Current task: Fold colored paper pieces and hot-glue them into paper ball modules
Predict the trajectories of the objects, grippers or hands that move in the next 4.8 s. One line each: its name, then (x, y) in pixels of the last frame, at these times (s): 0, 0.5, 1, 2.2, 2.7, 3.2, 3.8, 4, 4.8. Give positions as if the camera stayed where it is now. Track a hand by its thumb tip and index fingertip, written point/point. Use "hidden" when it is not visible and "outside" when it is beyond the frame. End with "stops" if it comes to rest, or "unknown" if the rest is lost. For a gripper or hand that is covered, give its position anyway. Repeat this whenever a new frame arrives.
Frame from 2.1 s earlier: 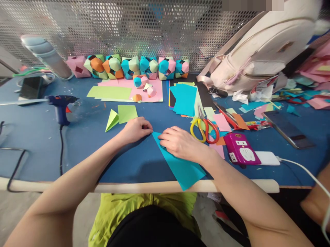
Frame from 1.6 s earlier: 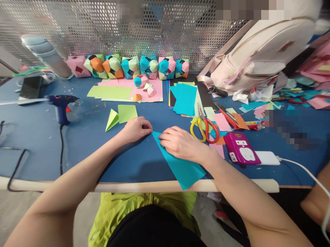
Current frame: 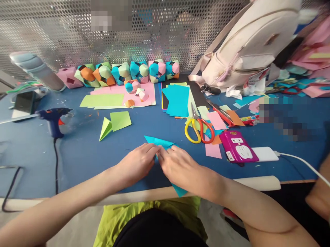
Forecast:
blue paper with triangular fold: (164, 148) (177, 172) (174, 165) (169, 161) (175, 165) (173, 156) (143, 106) (133, 108) (131, 121)
scissors with yellow and red handles: (197, 123) (197, 123) (197, 123) (197, 123) (197, 123) (195, 120) (196, 136) (182, 161) (172, 152)
left hand: (153, 157)/(160, 157) (161, 168)/(161, 157) (161, 167)/(161, 156) (159, 159)/(158, 145) (158, 139)/(159, 137) (153, 144)/(155, 141) (136, 122)/(132, 120) (132, 121)/(127, 119) (131, 127)/(127, 122)
right hand: (169, 166)/(160, 157) (159, 145)/(150, 140) (181, 151)/(173, 141) (166, 162)/(171, 142) (190, 142)/(185, 136) (198, 132)/(196, 128) (195, 142)/(193, 118) (177, 167)/(171, 143) (159, 160)/(156, 144)

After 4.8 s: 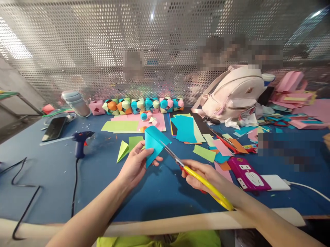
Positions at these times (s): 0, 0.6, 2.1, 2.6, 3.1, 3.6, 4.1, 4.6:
blue paper with triangular fold: (155, 143) (157, 145) (158, 147) (158, 151) (160, 153) (161, 154) (164, 157) (170, 159)
scissors with yellow and red handles: (192, 173) (189, 171) hidden (183, 169) (181, 167) (183, 168) (187, 170) (199, 173)
left hand: (156, 148)/(151, 145) (159, 151)/(154, 146) (161, 153)/(156, 148) (162, 154)/(159, 149) (165, 156)/(160, 150) (165, 157)/(161, 152) (166, 159)/(161, 153) (171, 161)/(165, 155)

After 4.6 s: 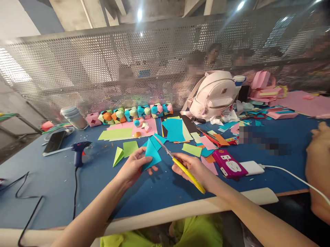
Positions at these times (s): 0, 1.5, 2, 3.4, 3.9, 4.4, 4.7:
blue paper with triangular fold: (152, 154) (166, 162) (127, 156) stops
rectangular blue paper piece: (159, 140) (159, 140) (159, 140) (168, 147) (173, 154) (172, 153) (169, 147)
scissors with yellow and red handles: (179, 164) (183, 169) (188, 157) (193, 158) (198, 166) stops
left hand: (156, 157)/(152, 153) (171, 164)/(168, 156) (130, 162)/(129, 157) (155, 137)/(155, 138) (161, 144)/(159, 147) (158, 154)/(159, 152) (154, 151)/(155, 148)
right hand: (171, 166)/(167, 159) (176, 173)/(169, 161) (184, 161)/(184, 151) (191, 152)/(190, 148) (170, 146)/(177, 151) (174, 140)/(172, 146) (179, 136)/(175, 141)

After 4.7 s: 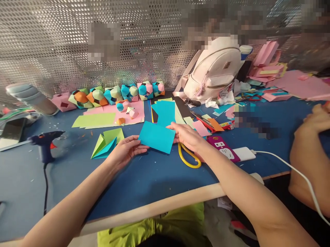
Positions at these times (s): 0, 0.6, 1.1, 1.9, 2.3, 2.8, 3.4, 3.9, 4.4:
rectangular blue paper piece: (157, 137) (158, 161) (158, 151) (151, 160) (155, 156) (158, 156) (156, 158) stops
left hand: (141, 141)/(142, 138) (142, 136)/(147, 137) (149, 142)/(143, 144) (141, 143)/(144, 144) (144, 140)/(146, 143) (142, 144)/(148, 144) (140, 146)/(148, 147) (143, 148)/(146, 148) (144, 147)/(145, 148)
right hand: (170, 123)/(166, 128) (165, 145)/(156, 139) (161, 139)/(165, 138) (157, 151)/(148, 154) (159, 144)/(150, 143) (162, 142)/(154, 143) (162, 149)/(152, 150) (159, 155)/(152, 155) (160, 156)/(153, 157)

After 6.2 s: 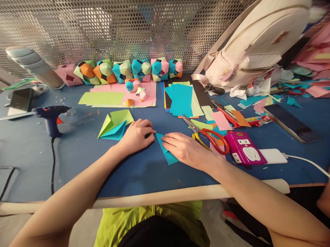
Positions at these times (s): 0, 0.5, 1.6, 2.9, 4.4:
rectangular blue paper piece: (168, 150) (168, 150) (167, 152) (164, 142) (164, 145)
left hand: (152, 133)/(156, 134) (158, 134)/(156, 134) (157, 134)/(155, 133) (160, 150)/(163, 143) (156, 137)/(158, 135)
right hand: (171, 147)/(162, 147) (170, 147)/(162, 147) (168, 148)/(163, 147) (163, 161)/(165, 150) (164, 160)/(163, 146)

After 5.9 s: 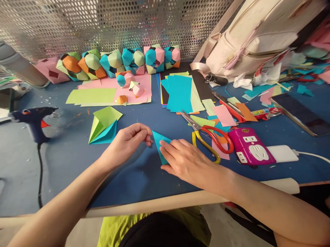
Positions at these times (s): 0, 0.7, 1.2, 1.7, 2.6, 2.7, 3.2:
rectangular blue paper piece: (161, 146) (161, 146) (163, 147) (167, 150) (169, 156) stops
left hand: (148, 131)/(151, 137) (139, 125)/(135, 111) (159, 142)/(160, 142) (162, 148)/(160, 143) (161, 148)/(156, 146) (162, 148)/(156, 145) (162, 149)/(162, 148)
right hand: (163, 165)/(163, 149) (163, 165)/(162, 149) (164, 165)/(164, 152) (168, 172)/(175, 164) (179, 156)/(169, 144) (178, 157)/(170, 144) (183, 162)/(173, 149)

